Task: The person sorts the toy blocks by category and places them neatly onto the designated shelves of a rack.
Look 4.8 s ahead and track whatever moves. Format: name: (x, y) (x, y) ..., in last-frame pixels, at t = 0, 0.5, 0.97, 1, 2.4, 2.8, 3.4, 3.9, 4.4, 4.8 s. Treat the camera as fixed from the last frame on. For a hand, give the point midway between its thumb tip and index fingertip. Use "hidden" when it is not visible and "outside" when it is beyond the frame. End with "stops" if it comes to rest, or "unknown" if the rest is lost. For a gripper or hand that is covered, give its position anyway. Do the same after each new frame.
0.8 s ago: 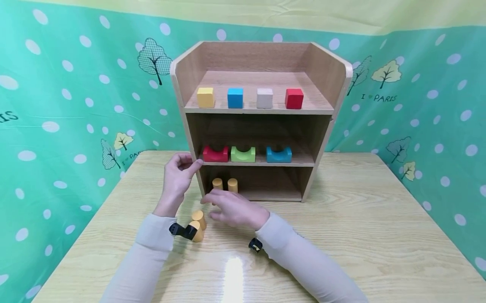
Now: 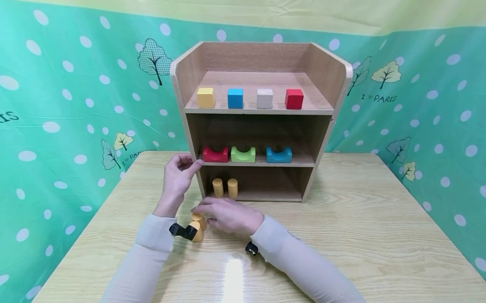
orange wooden cylinder block: (199, 219) (200, 218) (204, 218) (204, 218) (208, 217) (212, 215) (225, 208) (233, 203) (239, 198) (244, 193)
right hand: (196, 220) (195, 222) (196, 219) (197, 220) (202, 218) (205, 215) (219, 210) (228, 204) (234, 199) (238, 193)

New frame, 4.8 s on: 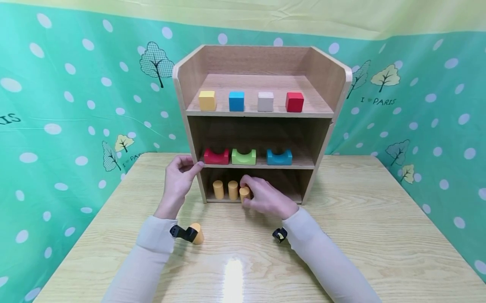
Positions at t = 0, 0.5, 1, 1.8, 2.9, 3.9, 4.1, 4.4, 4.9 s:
right hand: (239, 195) (242, 190) (242, 188) (244, 187) (241, 192) (221, 206) (216, 211) (208, 217) (200, 225)

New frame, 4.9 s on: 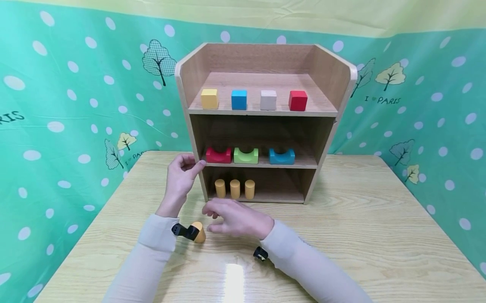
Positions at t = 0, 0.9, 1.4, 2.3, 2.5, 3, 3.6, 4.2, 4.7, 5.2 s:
orange wooden cylinder block: (199, 232) (199, 232) (199, 231) (201, 229) (202, 229) (204, 228) (214, 223) (226, 219) (237, 215) (246, 207)
right hand: (201, 224) (193, 231) (194, 232) (197, 232) (197, 231) (199, 229) (208, 223) (221, 220) (232, 217) (242, 208)

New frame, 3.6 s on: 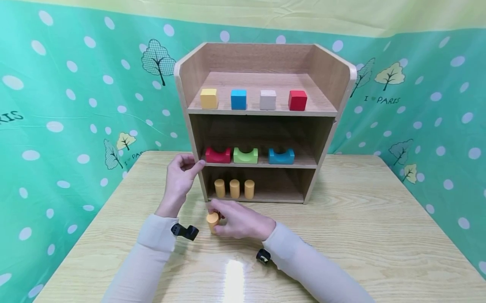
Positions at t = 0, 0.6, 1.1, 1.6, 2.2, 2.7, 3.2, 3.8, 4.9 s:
orange wooden cylinder block: (213, 223) (226, 219) (236, 215) (246, 207) (258, 198) (264, 194) (266, 191) stops
right hand: (208, 223) (220, 220) (232, 216) (242, 208) (255, 198) (260, 193) (262, 190) stops

